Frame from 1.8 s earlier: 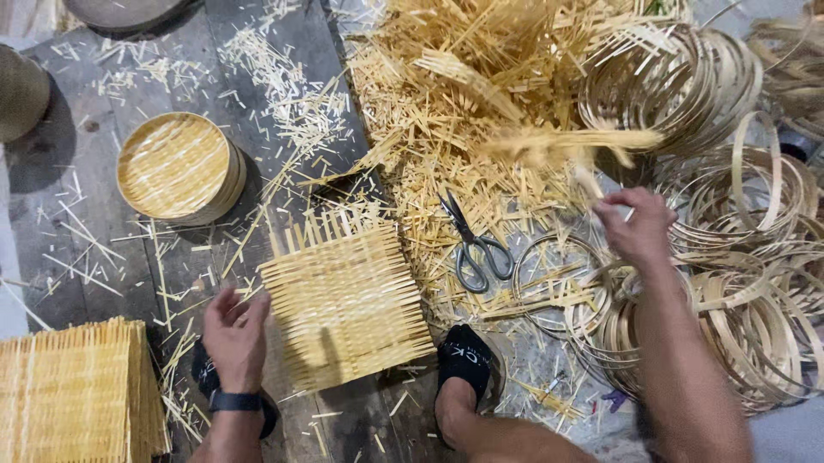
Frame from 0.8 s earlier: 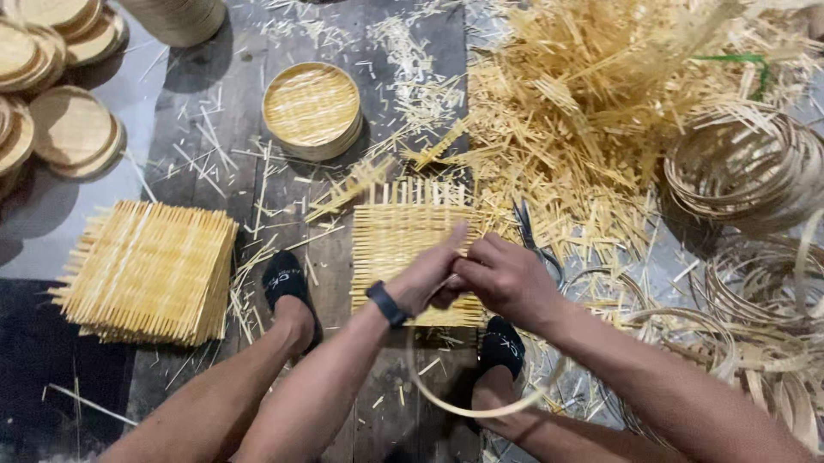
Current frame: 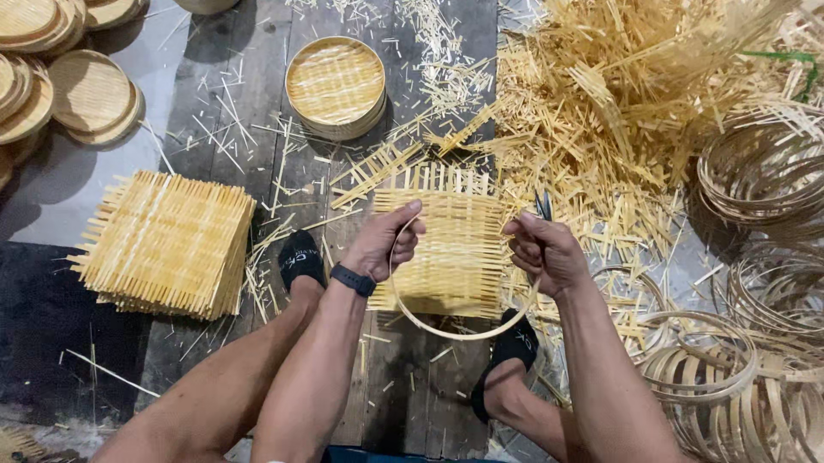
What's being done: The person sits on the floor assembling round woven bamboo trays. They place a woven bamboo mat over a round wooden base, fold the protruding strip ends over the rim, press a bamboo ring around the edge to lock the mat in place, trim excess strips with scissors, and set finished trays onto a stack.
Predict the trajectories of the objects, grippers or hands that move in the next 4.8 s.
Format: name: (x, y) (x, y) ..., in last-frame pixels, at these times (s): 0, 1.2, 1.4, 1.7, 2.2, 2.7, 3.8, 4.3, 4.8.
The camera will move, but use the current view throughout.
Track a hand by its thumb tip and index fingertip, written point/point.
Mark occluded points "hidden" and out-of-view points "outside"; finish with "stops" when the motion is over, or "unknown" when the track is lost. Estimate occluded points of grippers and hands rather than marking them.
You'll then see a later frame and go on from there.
woven bamboo mat: (440, 247) (440, 247) (440, 247) (440, 247) (440, 247) (446, 236) (450, 240) (438, 259) (438, 266)
thin bamboo ring: (463, 268) (434, 255) (433, 254) (435, 256) (434, 262) (440, 258) (443, 259) (440, 263) (439, 268)
left hand: (412, 206)/(411, 230) (385, 246)/(379, 241) (385, 247)/(378, 241) (387, 247)/(379, 243) (388, 251)/(380, 247) (431, 211)/(430, 201) (430, 214)/(432, 208) (431, 209)/(425, 219) (430, 211)/(423, 223)
right hand: (529, 212)/(509, 230) (483, 249)/(490, 239) (482, 250)/(488, 242) (486, 249)/(491, 244) (485, 255)/(491, 249) (410, 314)/(415, 260) (409, 302)/(412, 270) (453, 217)/(450, 216) (459, 215)/(464, 237)

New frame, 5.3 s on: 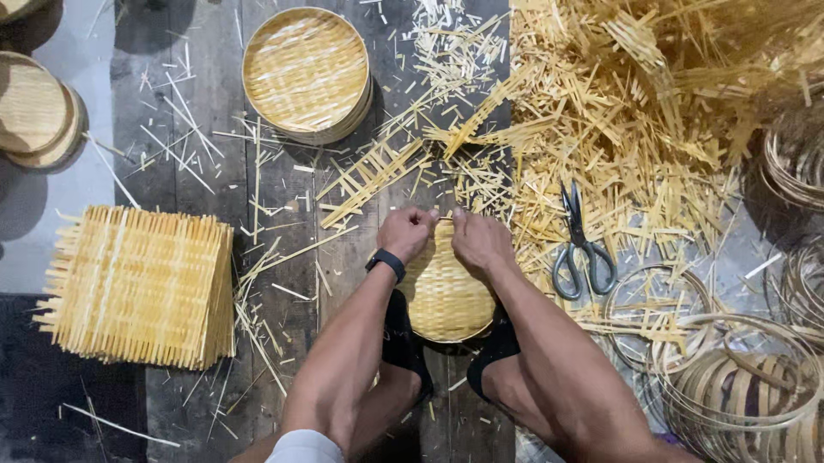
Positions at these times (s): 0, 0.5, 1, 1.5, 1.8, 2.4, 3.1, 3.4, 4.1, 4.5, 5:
woven bamboo mat: (445, 286) (444, 283) (447, 277) (450, 288) (459, 264) (463, 266) (483, 290) (482, 303) (465, 330) (465, 334) (497, 321)
thin bamboo ring: (445, 279) (444, 279) (447, 275) (452, 279) (454, 279) (457, 263) (434, 270) (441, 271) (445, 280) (445, 280) (462, 285)
large metal scissors: (579, 244) (579, 244) (579, 244) (579, 244) (579, 244) (579, 244) (571, 258) (576, 280) (580, 292) (533, 291) (541, 280)
round wooden base: hidden hidden hidden hidden hidden (458, 257) (437, 265) (445, 268) (449, 278) (449, 279) (466, 282)
left hand: (436, 212)/(428, 223) (396, 227)/(389, 228) (422, 218)/(407, 207) (459, 208)/(445, 221) (457, 215)/(439, 216) (443, 287)/(452, 277) (457, 297)/(446, 264) (461, 298)/(456, 266) (461, 302)/(446, 243) (457, 307)/(446, 241) (488, 305)/(450, 247)
right hand: (458, 211)/(465, 232) (410, 220)/(427, 221) (472, 190)/(472, 215) (473, 215)/(479, 229) (433, 313)/(447, 273) (633, 265)/(647, 258) (561, 291)/(565, 275) (558, 298)/(563, 312) (541, 313)/(549, 306) (515, 310)/(529, 321) (542, 298)/(566, 288)

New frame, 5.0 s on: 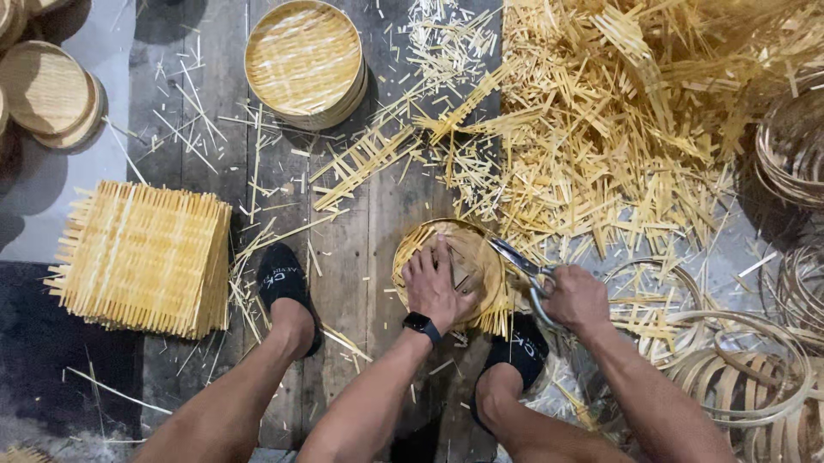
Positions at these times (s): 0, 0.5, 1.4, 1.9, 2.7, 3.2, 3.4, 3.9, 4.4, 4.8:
woven bamboo mat: (482, 309) (466, 323) (450, 246) (461, 251) (464, 253) (475, 259) (485, 261) (487, 271) stops
large metal scissors: (530, 273) (523, 255) (509, 245) (522, 252) (518, 246) (517, 240) (524, 244) (525, 245) (499, 234) (501, 238)
left hand: (475, 294)/(438, 234) (463, 301)/(453, 239) (458, 291)/(440, 238) (444, 294)/(457, 241) (460, 297)/(432, 235) (444, 309)/(454, 241) (461, 293)/(439, 233) (459, 306)/(456, 237) (435, 315)/(470, 258) (424, 306)/(472, 271)
right hand: (531, 291)/(557, 283) (531, 269)/(553, 257) (529, 263)/(551, 249) (532, 264)/(551, 248) (536, 262)/(543, 246) (533, 247)/(534, 236) (531, 251)/(538, 249) (527, 252)/(540, 240) (534, 248)/(535, 236) (526, 251)/(525, 230)

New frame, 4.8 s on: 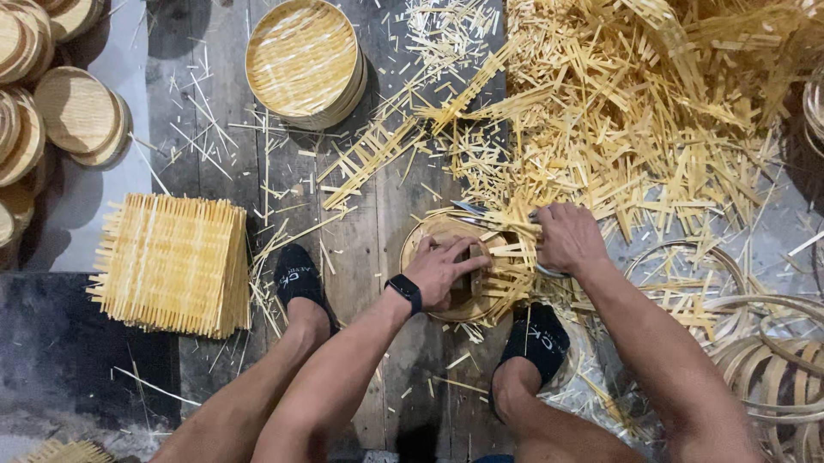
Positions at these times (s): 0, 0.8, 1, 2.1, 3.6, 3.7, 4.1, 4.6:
woven bamboo mat: (500, 265) hidden hidden (474, 253) (420, 239) (415, 238) (432, 232) (372, 99)
thin bamboo ring: (456, 265) (473, 267) (475, 270) (474, 253) (420, 239) (415, 238) (432, 232) (372, 99)
large metal scissors: (515, 226) (620, 212) stops
round wooden base: (456, 266) (471, 272) (472, 275) (474, 251) (497, 278) (512, 275) (531, 273) (534, 275)
left hand: (439, 299)/(487, 262) (478, 218)/(475, 211) (479, 224)/(469, 214) (444, 278)/(450, 273) (363, 208)/(371, 209) (357, 215)/(364, 213) (385, 269)/(384, 244) (354, 177)/(366, 165)
right hand: (545, 238)/(544, 216) (513, 246)/(519, 234) (507, 246)/(514, 243) (518, 270)/(515, 277) (527, 301)/(526, 259) (546, 301)/(539, 258) (564, 296)/(560, 263) (566, 296)/(565, 256)

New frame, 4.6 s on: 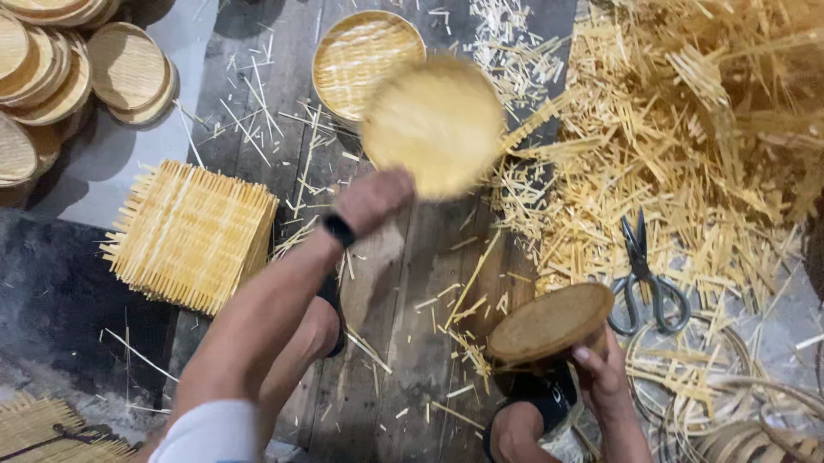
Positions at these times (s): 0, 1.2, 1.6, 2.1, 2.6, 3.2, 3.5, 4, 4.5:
woven bamboo mat: (433, 127) (368, 64) stops
thin bamboo ring: (433, 127) (368, 64) stops
round wooden base: (550, 324) (481, 270) (476, 262) (476, 262) (476, 262) hidden hidden hidden hidden
woven bamboo mat: (188, 234) (188, 234) (190, 223) (208, 217) (250, 155) (476, 273) (473, 283) (478, 278) (478, 278)
thin bamboo ring: hidden hidden hidden hidden hidden hidden hidden (780, 460) outside
left hand: (395, 195)/(409, 186) (434, 240)/(435, 231) (254, 245)/(224, 238) (268, 263)/(259, 259) (314, 259)/(318, 239) (420, 261)/(414, 257) (405, 272)/(396, 268) (383, 260)/(359, 241) (440, 259)/(429, 234)
right hand: (581, 352)/(583, 312) (547, 281)/(523, 278) (525, 314)/(514, 323) (521, 314)/(512, 320) (561, 298)/(538, 296) (527, 287)/(533, 282) (539, 299)/(555, 290) (645, 401)/(644, 400) outside

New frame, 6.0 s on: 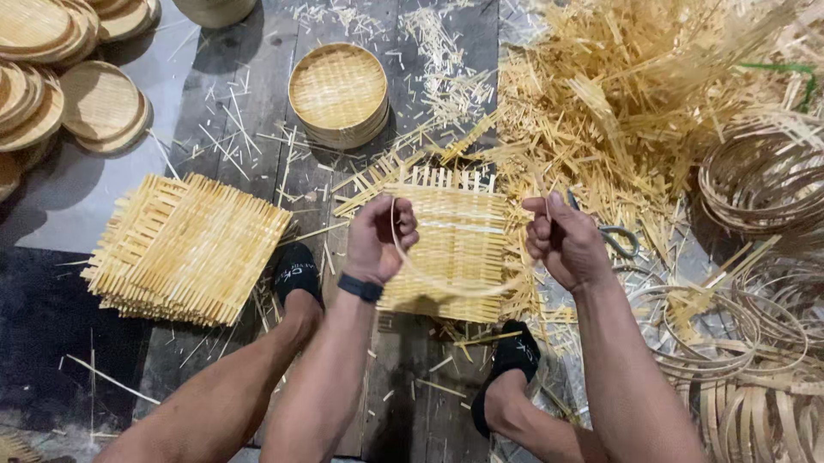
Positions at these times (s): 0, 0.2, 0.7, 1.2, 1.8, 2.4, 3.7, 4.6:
thin bamboo ring: (466, 238) (465, 262) (443, 244) (437, 263) (440, 266) (441, 271) (449, 275) (442, 277)
left hand: (387, 192)/(401, 205) (405, 197)/(409, 218) (376, 219)/(381, 220) (388, 250)/(382, 245) (390, 252)/(386, 250) (414, 237)/(407, 220) (440, 221)/(437, 213) (434, 221)/(433, 226)
right hand: (555, 196)/(525, 206) (539, 205)/(519, 222) (505, 238)/(503, 234) (490, 259)/(493, 251) (490, 264)/(497, 257) (442, 307)/(454, 251) (423, 321)/(418, 280) (453, 226)/(450, 222)

